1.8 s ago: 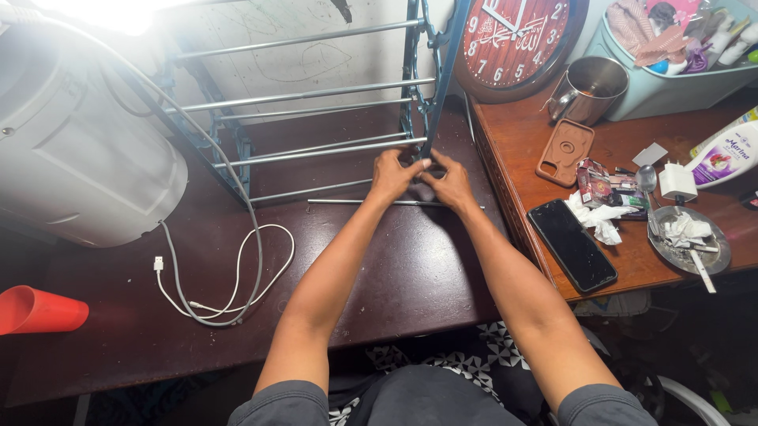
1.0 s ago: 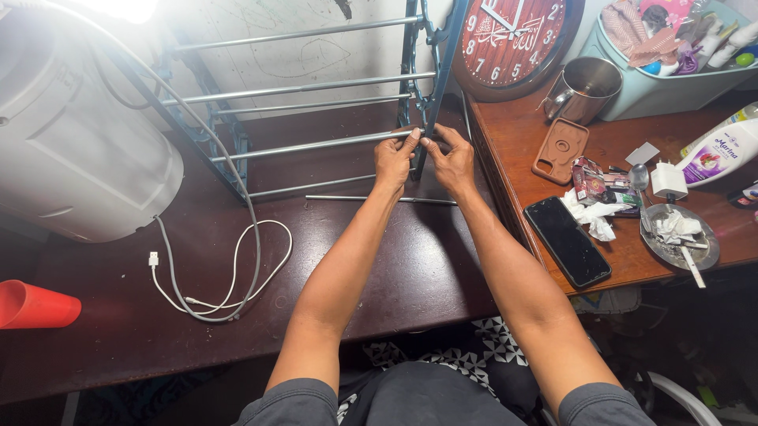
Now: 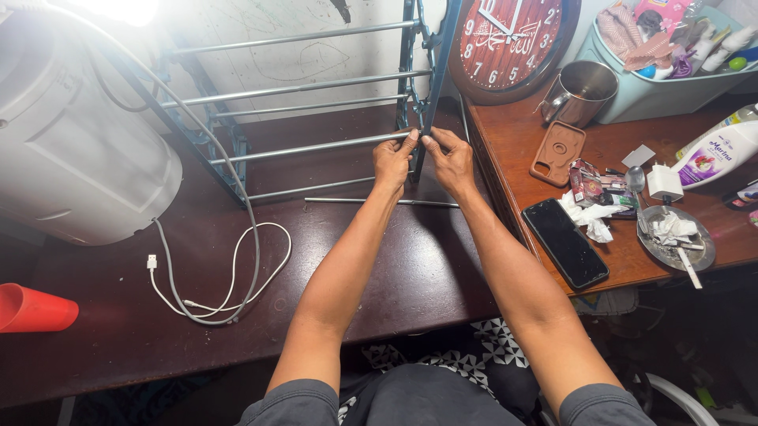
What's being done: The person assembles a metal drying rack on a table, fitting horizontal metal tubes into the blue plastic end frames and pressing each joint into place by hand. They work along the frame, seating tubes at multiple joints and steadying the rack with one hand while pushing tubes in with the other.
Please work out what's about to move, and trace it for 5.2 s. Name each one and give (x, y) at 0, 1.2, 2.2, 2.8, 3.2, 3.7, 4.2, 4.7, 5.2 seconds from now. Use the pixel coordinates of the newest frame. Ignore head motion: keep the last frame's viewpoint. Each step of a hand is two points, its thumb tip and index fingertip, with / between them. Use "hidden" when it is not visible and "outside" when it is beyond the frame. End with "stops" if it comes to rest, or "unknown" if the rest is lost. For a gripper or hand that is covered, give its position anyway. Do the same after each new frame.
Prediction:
left hand: (416, 132)/(417, 133) (397, 85)/(390, 94) (405, 95)/(407, 90) (406, 92)/(408, 89) (407, 96)/(406, 96) (408, 88)/(403, 100) (407, 90)/(402, 102) (405, 96)/(405, 99) (406, 95)/(407, 94)
right hand: (423, 139)/(425, 127) (442, 102)/(438, 97) (417, 98)/(417, 92) stops

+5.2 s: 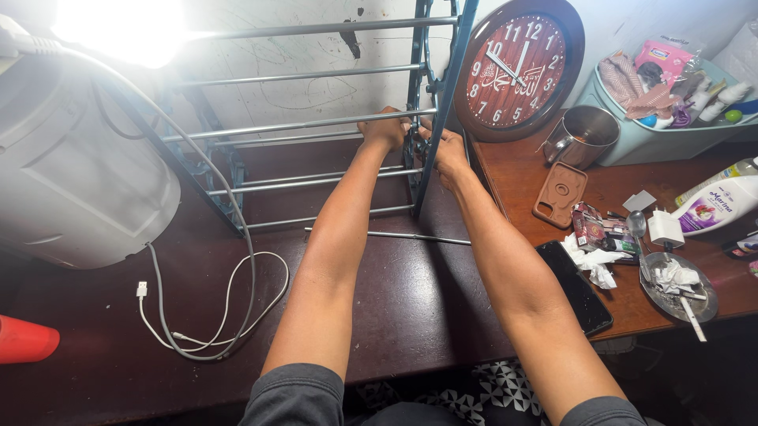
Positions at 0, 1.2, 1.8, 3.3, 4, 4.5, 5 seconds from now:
left hand: (409, 125)/(410, 124) (411, 125)/(408, 115) (427, 107)/(432, 100) (438, 108)/(436, 99) stops
right hand: (419, 129)/(416, 120) (429, 125)/(425, 123) (457, 111)/(455, 92) (442, 110)/(443, 95) stops

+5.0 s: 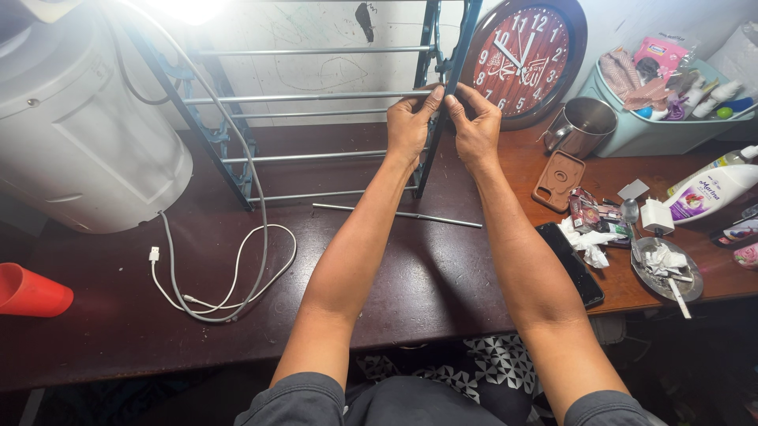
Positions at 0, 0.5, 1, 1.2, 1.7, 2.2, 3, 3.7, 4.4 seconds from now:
left hand: (441, 91)/(445, 88) (431, 68)/(426, 102) (456, 4)/outside outside outside outside/(459, 0) outside/(447, 2) outside (421, 6)/(417, 2)
right hand: (445, 98)/(449, 83) (467, 58)/(471, 40) (456, 35)/(472, 4) (459, 28)/outside (471, 13)/outside (470, 13)/outside (443, 59)/(462, 35) (444, 44)/(463, 15) (488, 24)/(472, 12)

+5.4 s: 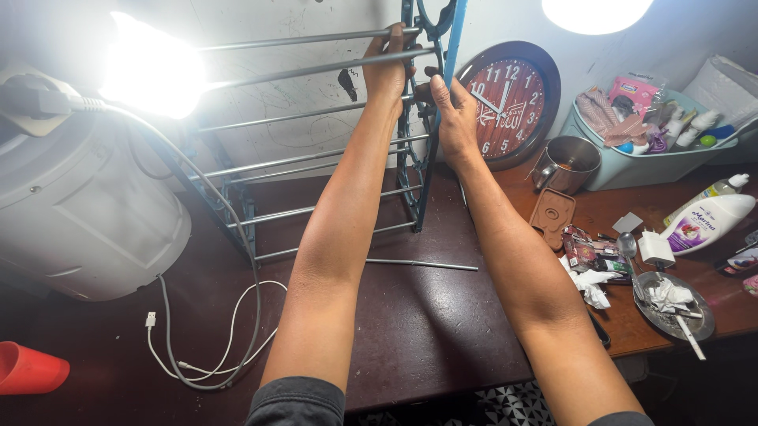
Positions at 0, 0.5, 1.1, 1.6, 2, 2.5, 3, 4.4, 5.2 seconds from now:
left hand: (399, 22)/(405, 25) (421, 32)/(402, 19) (410, 27)/(404, 21) (411, 23)/(404, 18) (411, 20)/(404, 12) (427, 65)/(419, 43) (432, 55)/(439, 52) (433, 58)/(440, 52) (436, 54)/(446, 55)
right hand: (437, 79)/(421, 81) (436, 81)/(423, 81) (435, 84)/(423, 78) (432, 86)/(422, 80) (432, 87)/(422, 80) (442, 81)/(451, 56) stops

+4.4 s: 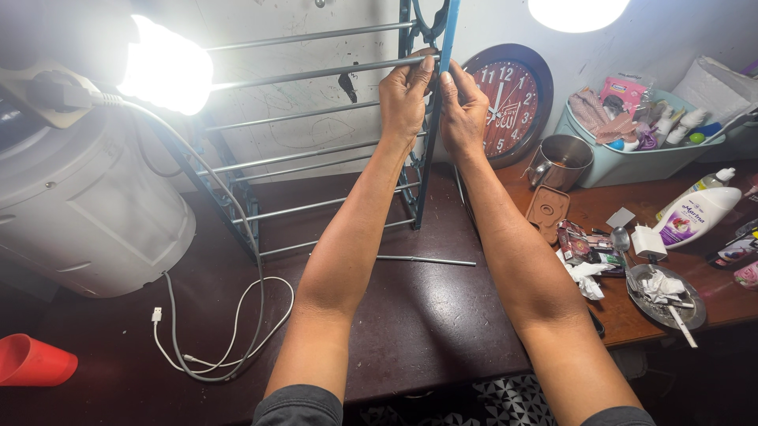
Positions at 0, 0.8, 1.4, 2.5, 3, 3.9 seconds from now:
left hand: (429, 60)/(436, 55) (433, 57)/(442, 58) (430, 60)/(439, 61) (423, 57)/(424, 59) (432, 61)/(429, 59) (359, 27)/(362, 36)
right hand: (442, 77)/(443, 59) (442, 77)/(443, 59) (442, 77)/(442, 61) (440, 72)/(447, 49) (447, 76)/(445, 51) (460, 34)/(431, 27)

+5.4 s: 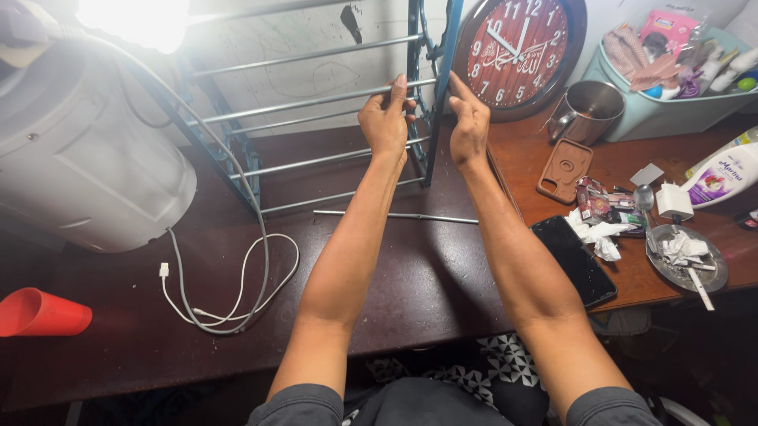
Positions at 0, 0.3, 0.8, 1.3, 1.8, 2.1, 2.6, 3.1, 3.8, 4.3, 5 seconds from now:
blue rack with metal tubes: (317, 102) (316, 103) (314, 104) (317, 115) (315, 128) (313, 129) (314, 133) (315, 133) (314, 114) (313, 107) (312, 107)
left hand: (402, 78)/(404, 84) (413, 94)/(414, 97) (406, 173)/(404, 173) (393, 167)/(391, 152) (385, 160)/(389, 157) (387, 158)/(389, 156) (393, 157)/(392, 158) (394, 155)/(392, 157) (415, 194)/(408, 183) (417, 189)/(420, 178) (416, 189)/(414, 178)
right hand: (457, 99)/(451, 71) (462, 109)/(455, 84) (433, 172)/(435, 150) (438, 157)/(435, 152) (426, 161)/(421, 162) (425, 161)/(421, 167) (423, 159)/(420, 150) (422, 159)/(417, 150) (443, 183)/(433, 169) (428, 193)/(429, 172) (428, 197)/(429, 175)

